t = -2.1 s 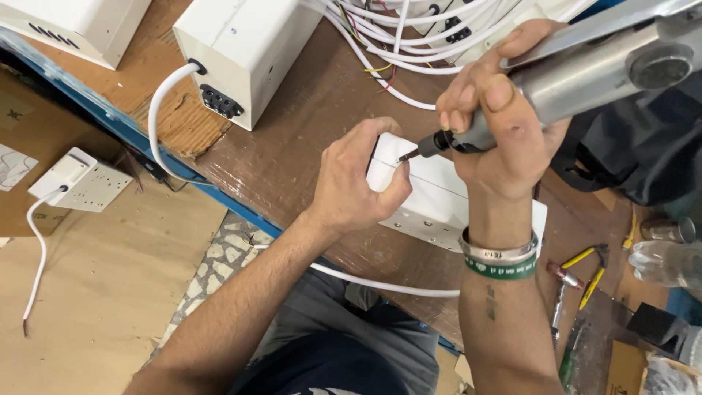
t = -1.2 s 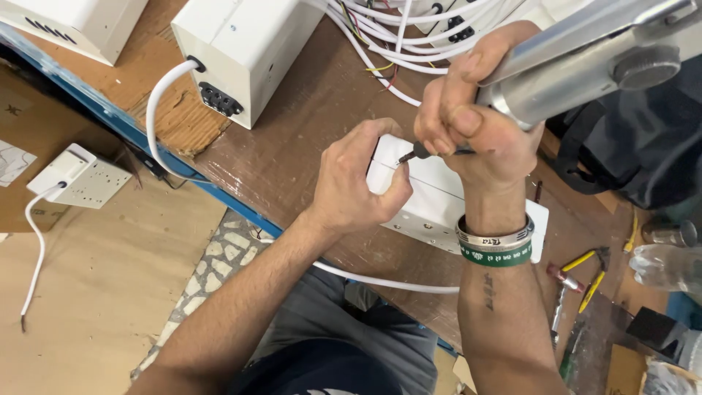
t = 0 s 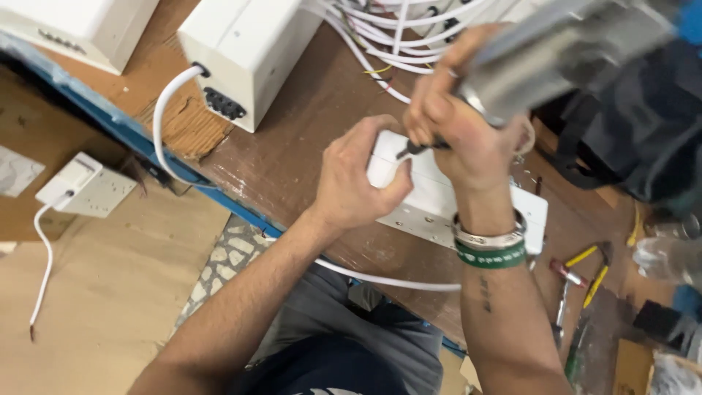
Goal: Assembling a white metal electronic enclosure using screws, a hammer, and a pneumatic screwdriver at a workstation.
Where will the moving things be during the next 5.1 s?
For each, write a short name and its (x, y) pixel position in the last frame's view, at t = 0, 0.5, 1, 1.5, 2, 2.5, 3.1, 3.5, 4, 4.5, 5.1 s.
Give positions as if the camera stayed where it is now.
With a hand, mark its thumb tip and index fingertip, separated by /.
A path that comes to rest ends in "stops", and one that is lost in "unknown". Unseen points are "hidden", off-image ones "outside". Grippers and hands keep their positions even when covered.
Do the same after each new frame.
white metal enclosure with cable: (452, 199) (450, 205) (446, 247) (415, 271) (447, 226) (440, 215) (454, 212) (458, 246) (458, 221) (446, 223) (441, 220)
silver pneumatic screwdriver with blue coiled hose: (532, 83) (602, 303) (528, 348) (527, 341) stops
red-tipped hammer with black grip: (560, 309) (560, 309) (560, 309) (560, 309) (560, 309) (560, 309) (560, 309) (560, 309) (560, 309) (555, 337) (563, 318)
left hand: (403, 167)/(397, 131) (391, 182)/(393, 135) (376, 216)/(384, 182) (355, 237)/(338, 222) (397, 247)/(392, 146) (420, 218)/(432, 139) (453, 177)/(450, 117) (407, 256)/(428, 175) (491, 268)/(492, 208) (497, 278)/(488, 202) (485, 270)/(482, 205)
right hand: (427, 102)/(453, 55) (584, 299)/(610, 295) (562, 324)/(577, 318) (495, 288)/(458, 287) (461, 288)/(513, 253) (448, 294)/(483, 251) (468, 290)/(469, 272) (551, 344)/(566, 283) (588, 265)/(560, 231) (558, 346)/(564, 353) (568, 324)/(564, 329)

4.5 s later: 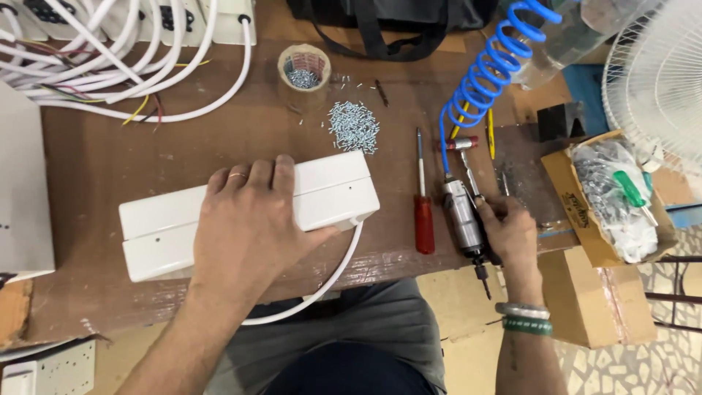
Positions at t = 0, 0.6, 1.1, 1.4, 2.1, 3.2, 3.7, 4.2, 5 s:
white metal enclosure with cable: (250, 216) (248, 215) (239, 210) (241, 211) (213, 223) (230, 217) (239, 212) stops
red-tipped hammer with black grip: (478, 197) (476, 177) (370, 262) (362, 271) (282, 369) (386, 260) (116, 239) outside (22, 188)
left hand: (341, 221)/(274, 167) (327, 222)/(268, 176) (316, 226)/(255, 169) (315, 228)/(254, 171) (13, 227)/(106, 188) (216, 197)/(162, 207) (289, 196)/(246, 188) (291, 193)/(243, 182) (282, 193)/(240, 182)
right hand: (480, 207)/(491, 206) (478, 181)/(483, 185) (351, 274)/(360, 295) (346, 282)/(344, 288) (265, 343)/(253, 316) (383, 274)/(364, 275) (217, 214)/(134, 192) (36, 139)/outside (103, 166)/(91, 166)

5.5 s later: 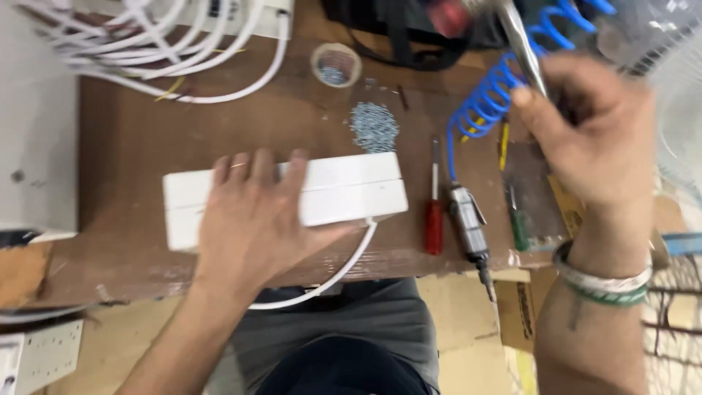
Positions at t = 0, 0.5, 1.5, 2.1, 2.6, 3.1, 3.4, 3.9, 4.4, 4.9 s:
red-tipped hammer with black grip: (529, 66) (517, 225) (477, 248) (512, 213) stops
left hand: (364, 228)/(292, 153) (377, 225)/(306, 172) (376, 223)/(316, 154) (372, 221)/(312, 152) (375, 220)/(312, 158) (374, 218)/(310, 162) (374, 218)/(311, 160) (365, 220)/(306, 157) (359, 219)/(303, 154) (367, 213)/(302, 155)
right hand: (515, 94)/(523, 83) (512, 230)/(519, 216) (458, 248)/(452, 254) (427, 174)/(430, 159) (402, 163)/(400, 154) (398, 178)/(395, 164) (394, 179)/(392, 157) (406, 154)/(404, 143) (387, 184)/(383, 177) (388, 184)/(383, 174)

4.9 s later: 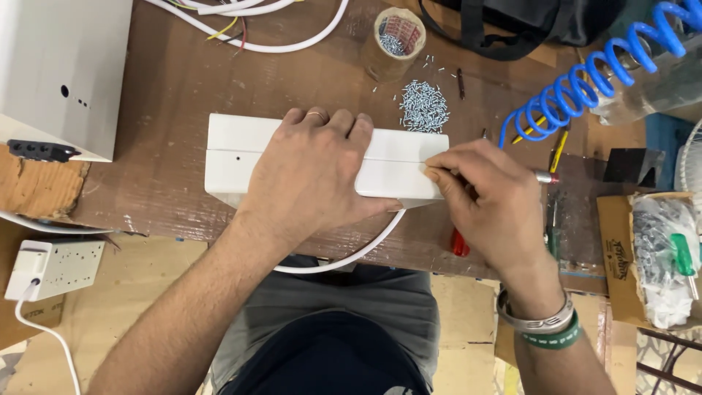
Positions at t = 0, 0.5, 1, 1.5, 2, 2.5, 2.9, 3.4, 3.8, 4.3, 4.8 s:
silver pneumatic screwdriver with blue coiled hose: (508, 237) (508, 237) (508, 237) (508, 237) (508, 237) (508, 237) (508, 237) (507, 227) (579, 218) (629, 157) (619, 148)
left hand: (406, 202)/(348, 126) (406, 199)/(350, 122) (402, 201)/(349, 121) (404, 202)/(351, 132) (412, 210)/(356, 128) (402, 203)/(355, 130) (417, 199)/(362, 142) (430, 207)/(366, 125) (415, 204)/(356, 134) (411, 203)/(352, 128) (409, 205)/(355, 125)
right hand: (436, 175)/(434, 163) (440, 177)/(435, 162) (436, 185)/(442, 148) (438, 179)/(447, 140) (446, 177)/(460, 153) (446, 178)/(460, 151) (448, 179)/(460, 160) (488, 236)/(527, 215) (607, 214)/(552, 175) (595, 119)/(605, 95) (575, 112)/(584, 88)

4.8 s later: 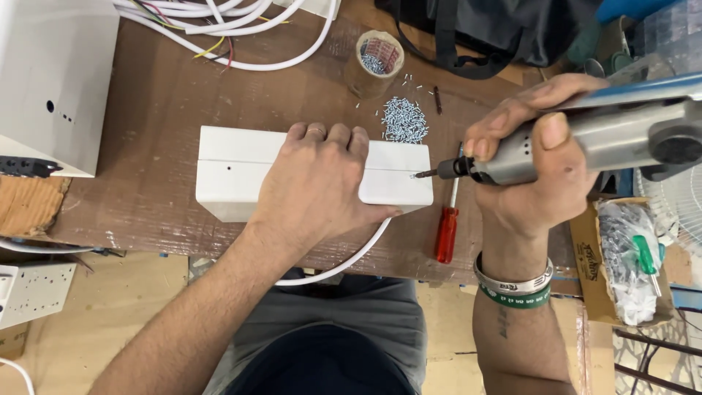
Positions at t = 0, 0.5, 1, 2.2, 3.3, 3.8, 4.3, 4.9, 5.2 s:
white metal enclosure with cable: (314, 174) (312, 172) (312, 170) (313, 169) (318, 180) (313, 177) (315, 188) (273, 188) (267, 185)
silver pneumatic screwdriver with blue coiled hose: (581, 147) (552, 131) (555, 151) (535, 127) (486, 210) stops
small silver screw: hidden hidden hidden hidden hidden hidden (425, 134) (213, 169) (212, 168)
left hand: (398, 209)/(346, 135) (399, 203)/(344, 137) (400, 201)/(343, 140) (400, 202)/(343, 137) (407, 216)/(348, 142) (395, 206)/(346, 150) (303, 174)/(247, 147) (153, 138)/(180, 126) (162, 135)/(185, 122)
right hand: (544, 118)/(550, 99) (475, 152)/(479, 107) (473, 159)/(499, 124) (449, 143)/(457, 129) (423, 160)/(421, 150) (419, 147)/(421, 148) (436, 140)/(430, 131) (226, 173)/(216, 164) (228, 171)/(214, 161)

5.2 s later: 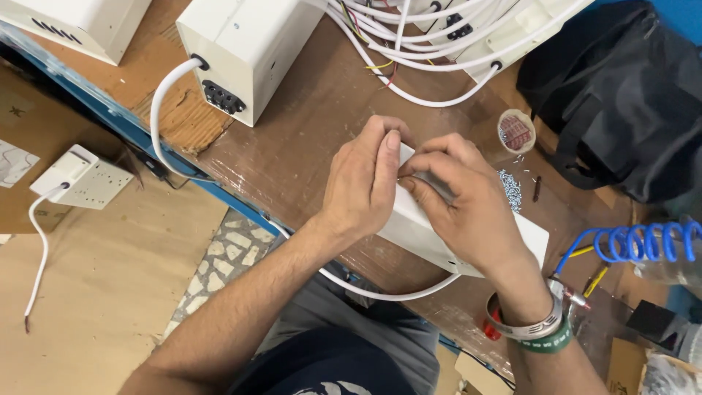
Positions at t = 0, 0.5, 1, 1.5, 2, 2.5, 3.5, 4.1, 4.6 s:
white metal enclosure with cable: (452, 216) (454, 217) (455, 217) (457, 219) (482, 221) (465, 223) (452, 211) stops
silver pneumatic screwdriver with blue coiled hose: (551, 313) (551, 313) (551, 313) (551, 313) (551, 313) (555, 315) (577, 105) (577, 103) (559, 112)
left hand: (394, 142)/(406, 138) (398, 144)/(407, 141) (397, 143)/(405, 141) (398, 146)/(407, 145) (408, 150)/(417, 146) (417, 161)/(430, 163) (402, 142)/(408, 167) stops
right hand: (408, 187)/(404, 175) (410, 191)/(404, 179) (406, 186)/(407, 180) (404, 190)/(407, 182) (413, 186)/(419, 185) (590, 309)/(625, 302) (504, 94)/(513, 55) (493, 94)/(500, 52) (470, 149)/(467, 93)

